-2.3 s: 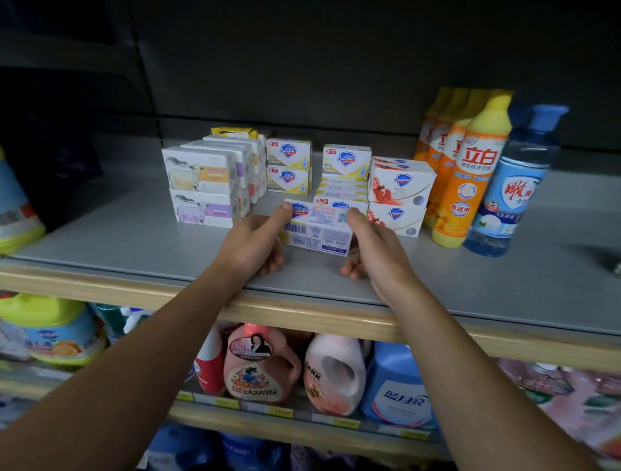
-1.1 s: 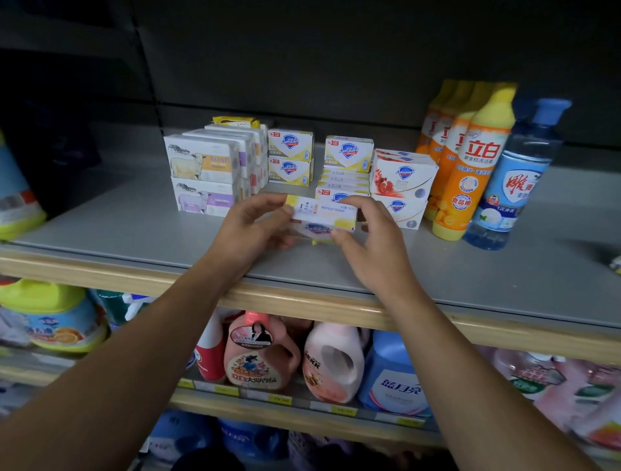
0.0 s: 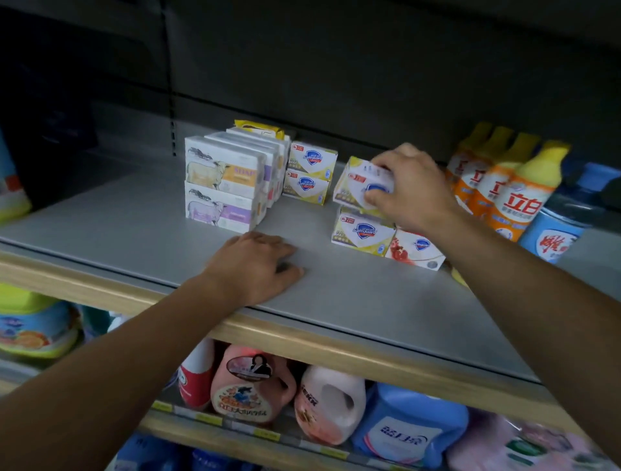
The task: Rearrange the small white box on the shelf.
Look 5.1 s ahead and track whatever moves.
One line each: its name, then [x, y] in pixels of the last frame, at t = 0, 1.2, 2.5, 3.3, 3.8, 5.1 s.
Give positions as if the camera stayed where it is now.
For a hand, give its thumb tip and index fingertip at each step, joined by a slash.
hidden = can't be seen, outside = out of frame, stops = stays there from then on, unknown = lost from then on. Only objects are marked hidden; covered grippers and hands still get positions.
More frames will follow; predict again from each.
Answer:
white and yellow Safeguard soap box: [312, 159] [312, 159] [323, 162] [329, 152] [320, 211] [332, 239]
left hand: [302, 266]/[293, 252] [299, 267]/[296, 242] [345, 164]/[339, 145] [345, 153]/[342, 134] [350, 202]/[350, 178] [308, 206]/[295, 254]
right hand: [365, 191]/[371, 163] [365, 186]/[374, 158] [334, 267]/[338, 254] [335, 268]/[338, 256] [342, 254]/[355, 225] [375, 233]/[359, 265]

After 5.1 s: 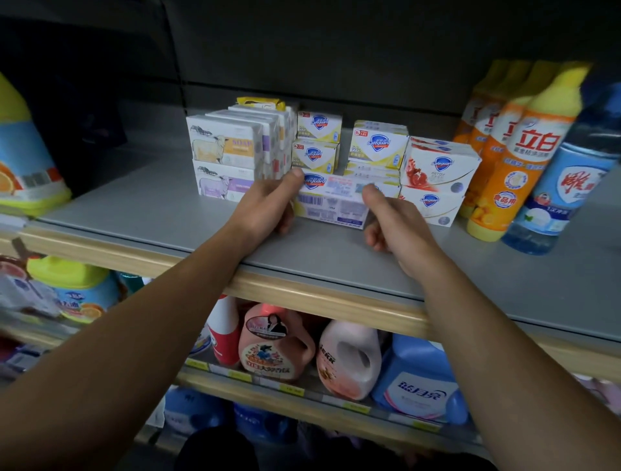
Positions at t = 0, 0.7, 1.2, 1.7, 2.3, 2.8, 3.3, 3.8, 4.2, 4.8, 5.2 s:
white and yellow Safeguard soap box: [330, 199] [337, 202] [338, 198] [347, 222] [368, 153] [373, 134] [371, 151] [377, 152] stops
left hand: [298, 166]/[292, 215] [306, 199]/[308, 171] [310, 200]/[313, 182] [321, 217]/[323, 202] [335, 240]/[325, 218] [331, 236]/[330, 216] [331, 236]/[330, 216] [323, 229]/[319, 214] [331, 170]/[328, 151] [329, 152]/[324, 139] [326, 169]/[324, 154]
right hand: [366, 186]/[359, 223] [355, 219]/[358, 194] [351, 211]/[358, 189] [358, 213]/[360, 191] [366, 149]/[363, 120] [371, 125]/[375, 99] [368, 141]/[379, 120] [358, 234]/[367, 220] stops

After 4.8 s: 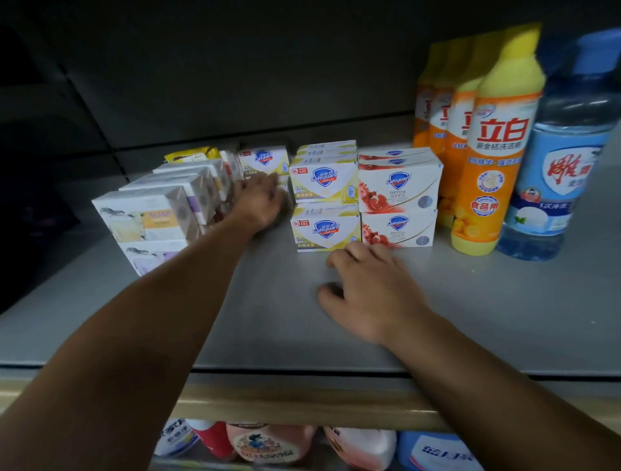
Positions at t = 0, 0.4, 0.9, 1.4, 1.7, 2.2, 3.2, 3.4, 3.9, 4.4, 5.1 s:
white and yellow Safeguard soap box: [271, 194] [270, 207] [270, 232] [268, 252] [309, 263] [301, 257] [313, 262] [314, 265] [320, 272] [319, 267] [318, 186]
left hand: [280, 187]/[273, 173] [280, 207]/[276, 189] [273, 243]/[275, 217] [261, 264]/[261, 252] [275, 250]/[287, 261] [251, 237]/[274, 263] [279, 275]/[280, 243] [285, 284]/[285, 252] [293, 276]/[287, 247] [284, 281]/[283, 251] [273, 300]/[273, 266]
right hand: [318, 282]/[327, 261] [319, 282]/[326, 262] [322, 285]/[328, 260] [315, 295]/[321, 234] [329, 273]/[325, 233] [323, 263]/[329, 260] [333, 286]/[333, 247] [334, 290]/[331, 246] [333, 268]/[337, 241] [315, 273]/[316, 229] [314, 187]/[321, 150]

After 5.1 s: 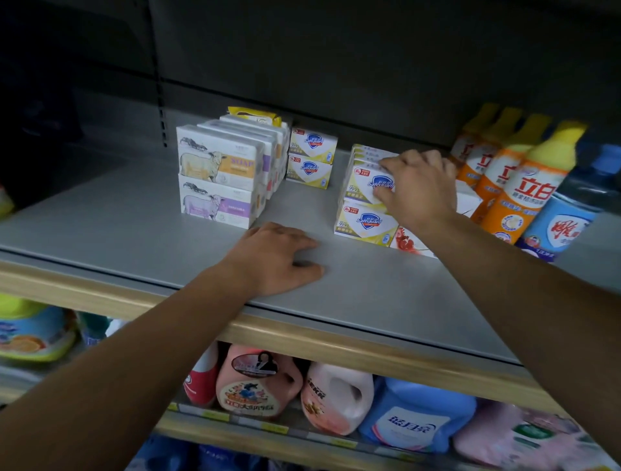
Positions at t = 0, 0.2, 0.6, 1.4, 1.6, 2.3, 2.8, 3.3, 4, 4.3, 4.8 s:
white and yellow Safeguard soap box: [312, 144] [312, 144] [312, 144] [312, 144] [312, 144] [316, 146] [313, 145] [335, 159] [353, 231] [360, 229] [362, 235]
left hand: [325, 268]/[318, 241] [324, 268]/[317, 239] [326, 270]/[318, 240] [324, 269]/[311, 245] [309, 257]/[309, 234] [342, 136]/[325, 143] [330, 148]/[321, 136] [357, 165]/[354, 134] [340, 244]/[338, 209] [349, 253]/[347, 211] [342, 213]/[321, 259]
right hand: [373, 185]/[385, 156] [373, 183]/[385, 156] [375, 179]/[382, 153] [352, 262]/[360, 241] [351, 268]/[358, 249] [356, 262]/[358, 247] [358, 263]/[358, 250] [354, 265]/[363, 239] [369, 260]/[393, 205] [381, 246]/[395, 213] [394, 230]/[382, 245]

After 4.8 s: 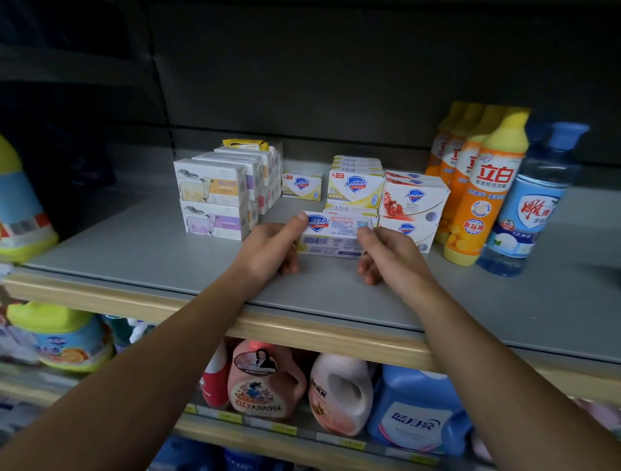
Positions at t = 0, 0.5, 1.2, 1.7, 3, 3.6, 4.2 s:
white and yellow Safeguard soap box: [335, 234] [335, 239] [337, 232] [340, 254] [353, 186] [349, 187] [357, 188]
left hand: [304, 214]/[298, 259] [310, 234]/[309, 206] [314, 247]/[314, 222] [317, 259]/[316, 238] [292, 268]/[293, 246] [291, 268]/[293, 248] [287, 220]/[287, 207]
right hand: [358, 226]/[353, 241] [357, 237]/[359, 216] [347, 244]/[358, 222] [346, 256]/[345, 226] [352, 184]/[356, 162] [342, 186]/[354, 160] [335, 267]/[343, 254]

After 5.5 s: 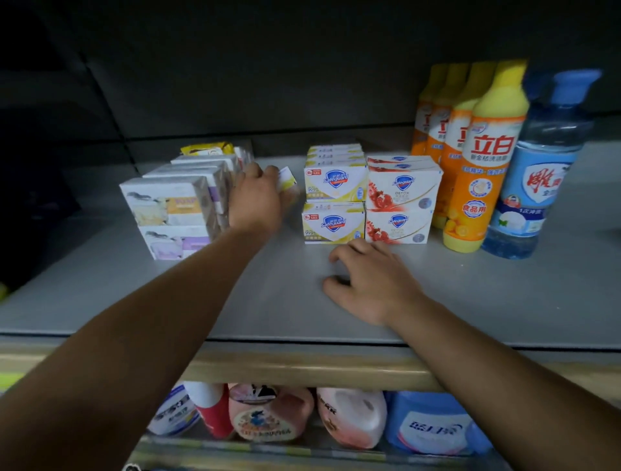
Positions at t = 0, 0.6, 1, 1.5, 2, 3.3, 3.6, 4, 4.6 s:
white and yellow Safeguard soap box: [278, 187] [316, 236] [317, 250] [328, 232] [331, 233] [337, 263] [330, 263] [323, 177] [327, 189]
left hand: [289, 186]/[271, 174] [314, 244]/[303, 212] [312, 250]/[292, 214] [296, 228]/[303, 241] [290, 225]/[303, 240] [310, 270]/[305, 250] [264, 286]/[261, 264] stops
right hand: [324, 278]/[330, 258] [330, 282]/[334, 205] [329, 271]/[328, 208] [356, 222]/[352, 232] [354, 227]/[349, 231] [335, 266]/[339, 231] [326, 260]/[324, 226] [319, 170]/[324, 141] [322, 186]/[328, 157]

